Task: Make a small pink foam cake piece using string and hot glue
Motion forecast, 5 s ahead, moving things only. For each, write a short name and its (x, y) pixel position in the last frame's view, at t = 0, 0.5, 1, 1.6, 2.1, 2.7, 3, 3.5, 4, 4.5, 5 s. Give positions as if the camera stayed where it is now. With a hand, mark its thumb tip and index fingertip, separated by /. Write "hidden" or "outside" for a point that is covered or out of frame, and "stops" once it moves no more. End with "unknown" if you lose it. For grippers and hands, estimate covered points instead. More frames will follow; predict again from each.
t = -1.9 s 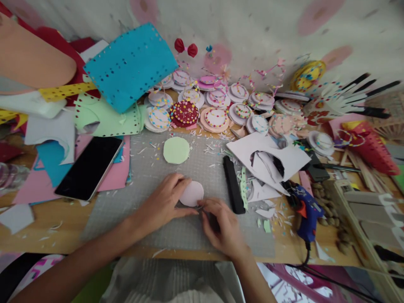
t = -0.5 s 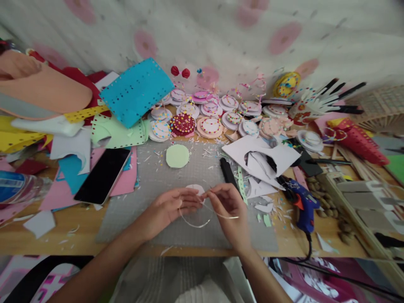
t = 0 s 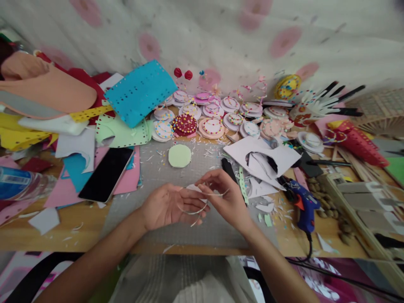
thin white string: (196, 212) (209, 205) (209, 205) (201, 219) (199, 204) (199, 206) (204, 189) (201, 211) (203, 215) stops
left hand: (182, 189)/(204, 197) (191, 175)/(207, 196) (200, 217)/(205, 218) (190, 209)/(195, 211) (182, 212)/(186, 204) (178, 217)/(187, 200) (182, 219)/(193, 208) (178, 214)/(188, 197) (182, 220)/(193, 206) stops
right hand: (200, 186)/(202, 182) (207, 184)/(211, 183) (213, 193)/(220, 191) (209, 195)/(208, 194) (209, 195)/(215, 204) (203, 201)/(211, 189) (213, 199)/(218, 186) (212, 199)/(213, 184) (212, 201)/(210, 195) (210, 202)/(212, 189) (211, 197)/(210, 193)

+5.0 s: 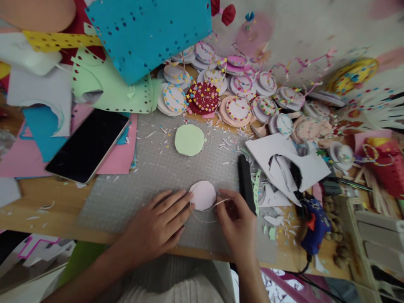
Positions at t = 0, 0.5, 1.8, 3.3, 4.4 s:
thin white string: (205, 221) (205, 221) (202, 216) (206, 216) (212, 192)
left hand: (183, 222)/(196, 206) (182, 223)/(197, 207) (182, 226)/(196, 205) (180, 227)/(194, 206) (175, 233)/(198, 213)
right hand: (219, 200)/(218, 194) (218, 194)/(215, 192) (218, 193)/(209, 188) (213, 201)/(207, 187) (215, 202)/(217, 204)

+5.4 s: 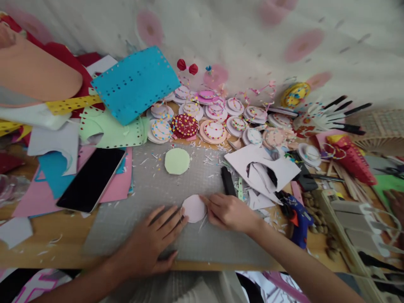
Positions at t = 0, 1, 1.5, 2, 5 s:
thin white string: (203, 222) (184, 210) (193, 198) (200, 210) hidden
blue hot glue gun: (299, 216) (299, 216) (299, 216) (299, 216) (313, 235)
left hand: (175, 248)/(189, 219) (174, 247)/(190, 221) (175, 249)/(190, 222) (175, 251)/(192, 223) (182, 217)/(195, 215)
right hand: (209, 209)/(200, 199) (204, 216)/(205, 212) (208, 212)/(200, 203) (226, 199)/(219, 208) (292, 235)/(296, 246)

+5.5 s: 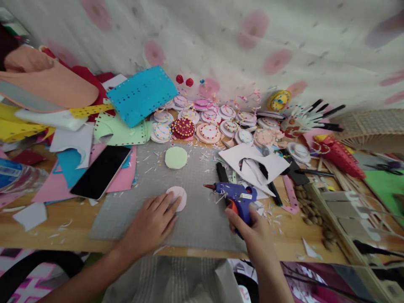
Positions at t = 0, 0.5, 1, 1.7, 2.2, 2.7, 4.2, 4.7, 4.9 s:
pale pink foam disc: (176, 199) (179, 188) (179, 188) (181, 187) (180, 201) (186, 200) stops
blue hot glue gun: (238, 199) (247, 203) (255, 207) (251, 208) (242, 212) (226, 204) (219, 203) stops
left hand: (173, 215)/(182, 199) (178, 199)/(182, 182) (169, 198)/(177, 186) (182, 197)/(183, 180) (175, 217)/(183, 199) (179, 228)/(186, 208) (178, 219)/(187, 205) stops
right hand: (228, 208)/(231, 215) (247, 216)/(238, 207) (255, 222)/(237, 213) (245, 223)/(236, 217) (230, 219)/(229, 232) (223, 223)/(218, 216) (216, 215)/(225, 231) (215, 214)/(224, 227) (215, 214)/(223, 225)

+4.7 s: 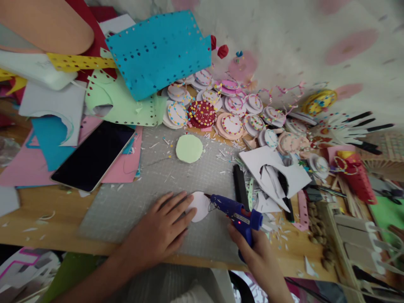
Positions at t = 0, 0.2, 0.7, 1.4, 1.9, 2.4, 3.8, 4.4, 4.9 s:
pale pink foam disc: (198, 206) (198, 207) (198, 207) (199, 207) (199, 210) (200, 212) (200, 213) (204, 221) (211, 235)
blue hot glue gun: (239, 215) (240, 216) (241, 219) (244, 223) (246, 230) (249, 240) (243, 258) (279, 245) (316, 239)
left hand: (188, 228)/(199, 212) (188, 227)/(199, 212) (188, 227)/(199, 212) (188, 228)/(199, 212) (187, 227)/(199, 212) (185, 227)/(199, 212) (184, 228)/(200, 212) (172, 237)/(192, 223) (126, 188)/(113, 167)
right hand: (231, 226)/(234, 237) (231, 227)/(232, 235) (231, 229)/(234, 241) (234, 234)/(238, 250) (236, 238)/(242, 254) (236, 246)/(239, 262) (232, 260)/(234, 272) (267, 246)/(253, 245) (304, 230)/(298, 241)

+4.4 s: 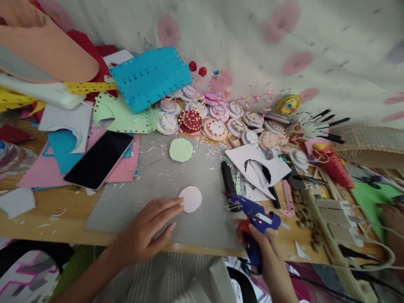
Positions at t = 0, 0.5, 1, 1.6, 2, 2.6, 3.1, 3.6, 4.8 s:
pale pink foam disc: (190, 199) (195, 206) (195, 206) (195, 206) (195, 206) (193, 198) (193, 200) (200, 198) (198, 196)
thin white string: hidden hidden hidden (267, 234) (263, 265) (258, 240) (223, 246) (227, 236) (215, 220)
blue hot glue gun: (256, 218) (294, 217) (290, 219) stops
left hand: (168, 223)/(183, 207) (127, 181)/(116, 166) (131, 188)/(148, 182) (233, 208)/(238, 210) (259, 217)/(266, 226) (168, 221)/(187, 207) (190, 247)/(203, 222) (187, 245)/(202, 220) (188, 228)/(185, 232)
right hand: (251, 225)/(243, 230) (288, 214)/(285, 226) unknown

